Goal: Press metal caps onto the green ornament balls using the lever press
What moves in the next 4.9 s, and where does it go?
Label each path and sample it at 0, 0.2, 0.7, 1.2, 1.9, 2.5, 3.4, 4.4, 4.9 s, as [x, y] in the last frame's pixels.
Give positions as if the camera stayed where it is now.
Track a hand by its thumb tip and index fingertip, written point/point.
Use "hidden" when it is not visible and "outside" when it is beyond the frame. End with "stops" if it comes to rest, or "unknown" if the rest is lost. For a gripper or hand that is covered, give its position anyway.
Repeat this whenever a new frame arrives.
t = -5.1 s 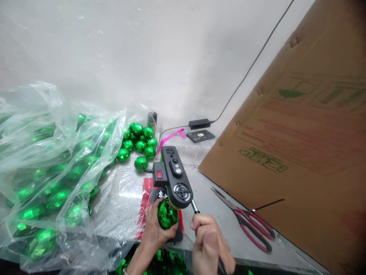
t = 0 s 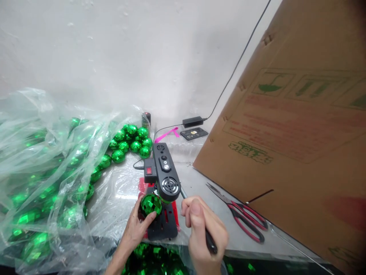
press lever with black grip: [200, 225] [199, 225] [200, 227] [196, 230] [196, 230] [195, 229] [190, 232] hidden hidden
green faceted ornament ball: [151, 206] [156, 209] [162, 212] [163, 213] [164, 214] [165, 213] [166, 213] hidden hidden
left hand: [153, 210]/[145, 194] [160, 217]/[149, 196] [167, 221]/[156, 199] [168, 222]/[156, 200] [168, 223]/[157, 201] stops
right hand: [192, 202]/[187, 228] [191, 203]/[189, 231] [193, 207]/[185, 229] [195, 213]/[186, 238] [194, 218]/[184, 241] [194, 218]/[184, 240] [190, 218]/[180, 239] unknown

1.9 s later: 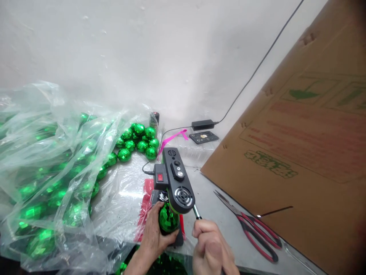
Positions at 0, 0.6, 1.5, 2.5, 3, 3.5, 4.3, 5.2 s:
press lever with black grip: [210, 247] [210, 247] [202, 248] hidden hidden [208, 236] [217, 246] [218, 245]
green faceted ornament ball: hidden hidden hidden hidden [90, 185] [126, 197] [162, 215] [167, 213]

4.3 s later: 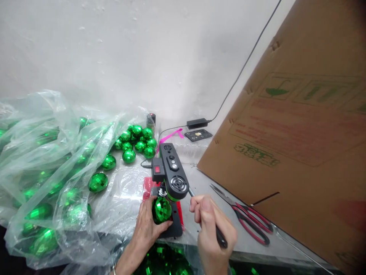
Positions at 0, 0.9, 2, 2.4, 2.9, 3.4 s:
press lever with black grip: [208, 222] [208, 220] [209, 220] [209, 222] [206, 227] [206, 230]
green faceted ornament ball: [162, 210] [167, 208] [166, 208] [168, 211] stops
left hand: [165, 219]/[156, 197] [171, 223]/[162, 194] [170, 219]/[162, 195] [174, 223]/[162, 197] [174, 218]/[166, 198] [174, 219]/[166, 199]
right hand: [204, 198]/[198, 227] [206, 194]/[199, 227] [205, 196]/[198, 225] [205, 197]/[197, 229] [203, 211]/[194, 232] [201, 217]/[191, 234]

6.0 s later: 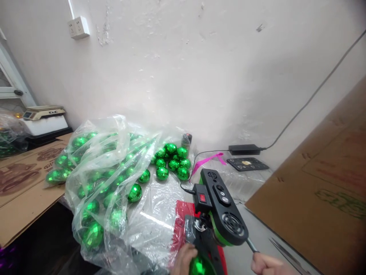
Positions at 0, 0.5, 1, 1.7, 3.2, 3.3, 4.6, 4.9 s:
green faceted ornament ball: [135, 193] [134, 190] [168, 217] [200, 247] [205, 254] stops
left hand: outside/[197, 244] [142, 189]/[138, 184] [165, 209]/[166, 210] [203, 261]/[184, 226] [206, 273]/[194, 233] [206, 274]/[194, 234] outside/[197, 233] outside/[195, 233]

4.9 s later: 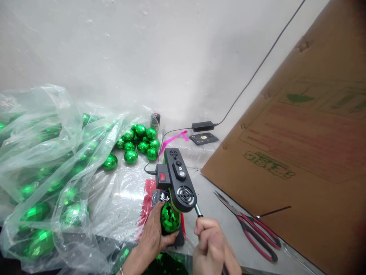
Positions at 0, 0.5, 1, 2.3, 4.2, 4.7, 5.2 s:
press lever with black grip: [212, 244] [211, 245] [211, 246] [202, 245] [211, 241] [213, 234] [213, 234]
green faceted ornament ball: hidden hidden hidden hidden [131, 207] [154, 245] [173, 266]
left hand: [172, 231]/[163, 203] [171, 230]/[162, 203] [170, 231]/[163, 203] [172, 230]/[164, 202] [138, 212]/[126, 195] [160, 254]/[145, 238] outside/[163, 240]
right hand: [214, 228]/[199, 252] [215, 230]/[200, 256] [215, 230]/[198, 255] [206, 237]/[191, 253] [208, 224]/[197, 246] [170, 249]/[182, 216] [191, 251]/[174, 237]

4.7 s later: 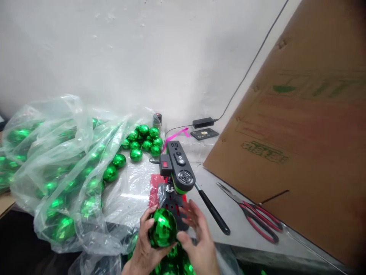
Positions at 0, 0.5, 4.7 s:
green faceted ornament ball: [162, 228] [181, 248] [158, 230]
left hand: [169, 236]/[153, 221] [183, 271]/[171, 227] [147, 224]/[156, 217]
right hand: [176, 228]/[187, 203] [196, 233]/[181, 224] unknown

